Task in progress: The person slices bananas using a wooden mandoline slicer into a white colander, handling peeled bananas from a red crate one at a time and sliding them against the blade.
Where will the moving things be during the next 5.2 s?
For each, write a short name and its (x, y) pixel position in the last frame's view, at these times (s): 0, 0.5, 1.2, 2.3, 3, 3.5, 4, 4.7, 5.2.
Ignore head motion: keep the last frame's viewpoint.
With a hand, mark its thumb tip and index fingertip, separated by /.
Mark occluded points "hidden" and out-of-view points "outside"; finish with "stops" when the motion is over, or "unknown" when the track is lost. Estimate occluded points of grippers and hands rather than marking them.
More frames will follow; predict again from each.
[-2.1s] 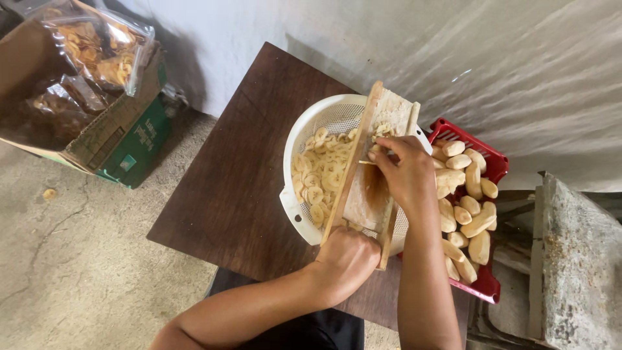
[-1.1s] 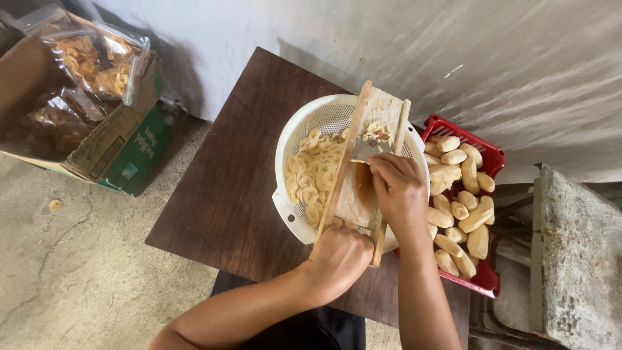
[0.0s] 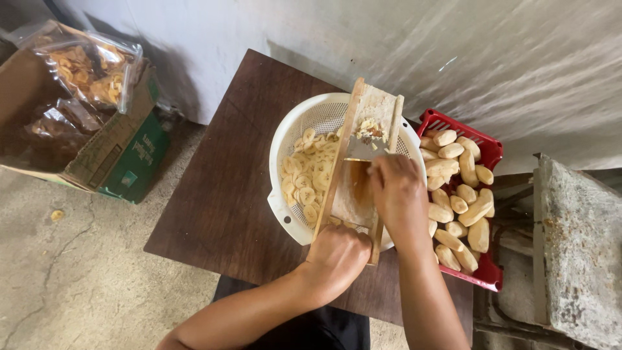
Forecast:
small banana stub: (372, 169) (368, 165) (369, 162) (364, 147) (367, 148) (370, 169) (365, 155) (366, 154) (363, 151)
right hand: (379, 167)/(382, 159) (375, 173)/(368, 159) (375, 166)/(373, 156) (364, 149)/(371, 141) (367, 149)/(374, 145) (370, 177)/(377, 159) (369, 161)/(369, 154) (367, 157)/(368, 146) (365, 152)/(366, 141)

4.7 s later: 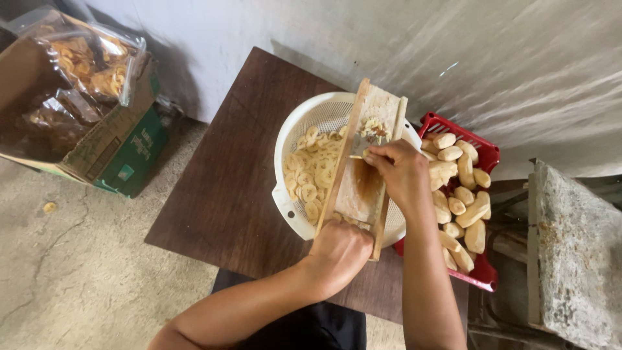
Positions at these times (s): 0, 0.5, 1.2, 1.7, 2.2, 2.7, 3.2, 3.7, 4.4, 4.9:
small banana stub: (367, 154) (364, 150) (367, 164) (368, 162) (370, 164) (369, 157) (369, 152) (368, 150) (372, 149) (368, 167)
right hand: (368, 157)/(369, 146) (366, 151)/(367, 140) (371, 170)/(374, 159) (372, 164)/(376, 155) (373, 166)/(374, 160) (376, 163)/(377, 148) (371, 155)/(378, 151) (367, 150)/(374, 142) (373, 156)/(376, 148) (375, 176)/(373, 164)

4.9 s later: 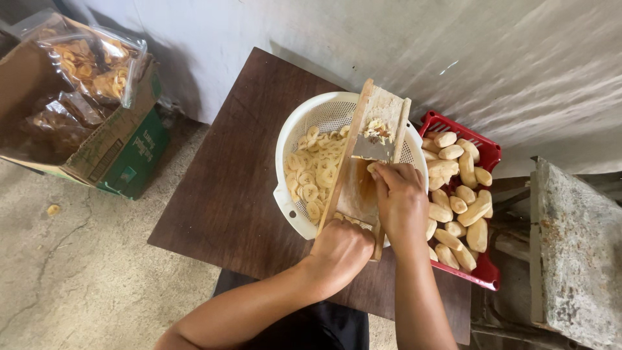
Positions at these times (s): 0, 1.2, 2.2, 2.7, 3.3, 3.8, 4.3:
small banana stub: (371, 168) (373, 167) (372, 167) (373, 158) stops
right hand: (378, 177)/(376, 165) (378, 174)/(379, 155) (379, 177)/(377, 164) (380, 160)/(379, 156) (375, 157)/(374, 149) stops

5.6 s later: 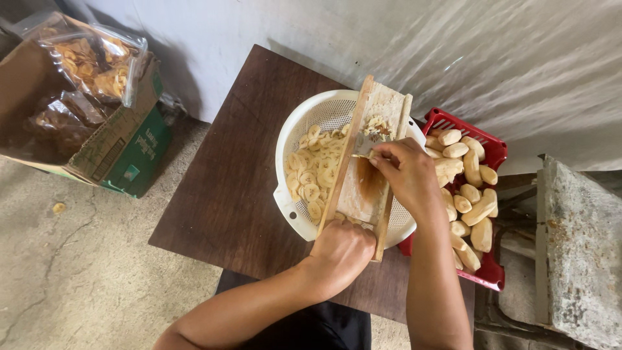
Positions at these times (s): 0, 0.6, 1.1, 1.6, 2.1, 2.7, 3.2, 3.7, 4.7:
wooden mandoline slicer: (365, 168) (363, 167) (373, 160) (381, 128) (372, 143) (366, 144) (387, 154) (367, 143) (359, 155)
left hand: (358, 249)/(356, 249) (358, 247)/(355, 250) (397, 256)/(377, 238) (371, 197)/(364, 197) (328, 209)/(321, 211) (284, 200)/(294, 201) (370, 241)/(356, 222) (341, 215)/(341, 203) (339, 233)/(339, 229)
right hand: (374, 159)/(375, 145) (370, 158)/(373, 151) (397, 184)/(400, 168) (370, 148)/(370, 125) (371, 151)/(376, 143) (407, 148)/(401, 145) (405, 183)/(400, 171) (329, 180)/(328, 162) (407, 206)/(410, 191)

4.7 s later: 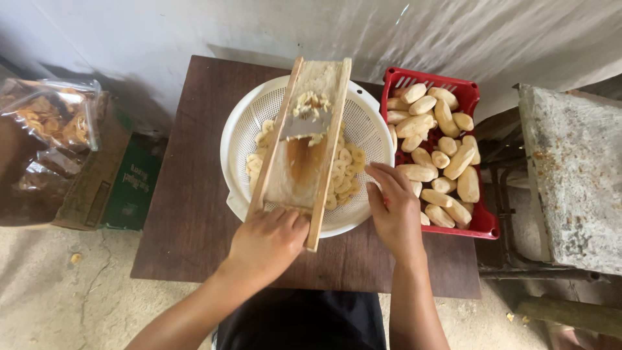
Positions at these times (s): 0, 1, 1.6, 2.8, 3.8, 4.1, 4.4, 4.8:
left hand: (301, 232)/(298, 228) (312, 235)/(306, 236) (315, 239)/(308, 236) (311, 237)/(309, 238) stops
right hand: (368, 187)/(368, 170) (329, 153)/(324, 139) (317, 157)/(307, 151) (324, 153)/(312, 150) (323, 153)/(316, 149) (313, 169)/(312, 161) (315, 161)/(316, 158) (320, 96)/(318, 91)

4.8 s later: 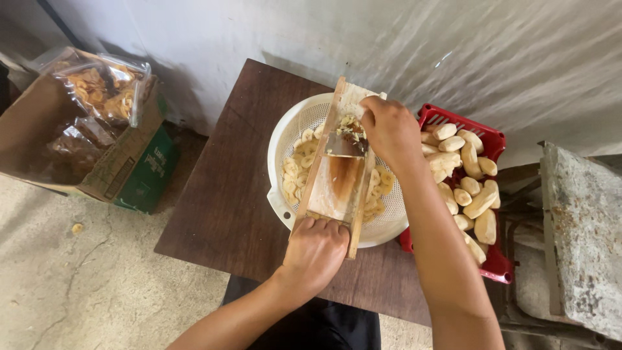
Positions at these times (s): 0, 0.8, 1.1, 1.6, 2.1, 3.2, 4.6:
wooden mandoline slicer: (340, 165) (338, 165) (339, 164) (339, 163) (341, 161) (367, 169) (351, 162)
peeled banana: (443, 161) (443, 161) (443, 161) (443, 161) (443, 161) (435, 161) (370, 150)
left hand: (334, 241)/(332, 243) (331, 242)/(330, 243) (332, 242)/(332, 243) (344, 256)/(334, 241) (332, 240)/(331, 242) (340, 240)/(336, 243) (347, 243)/(346, 246)
right hand: (366, 111)/(364, 106) (335, 134)/(336, 127) (359, 117)/(358, 106) (448, 173)/(454, 162) (464, 144)/(474, 138) (441, 153)/(445, 152) (368, 130)/(377, 124)

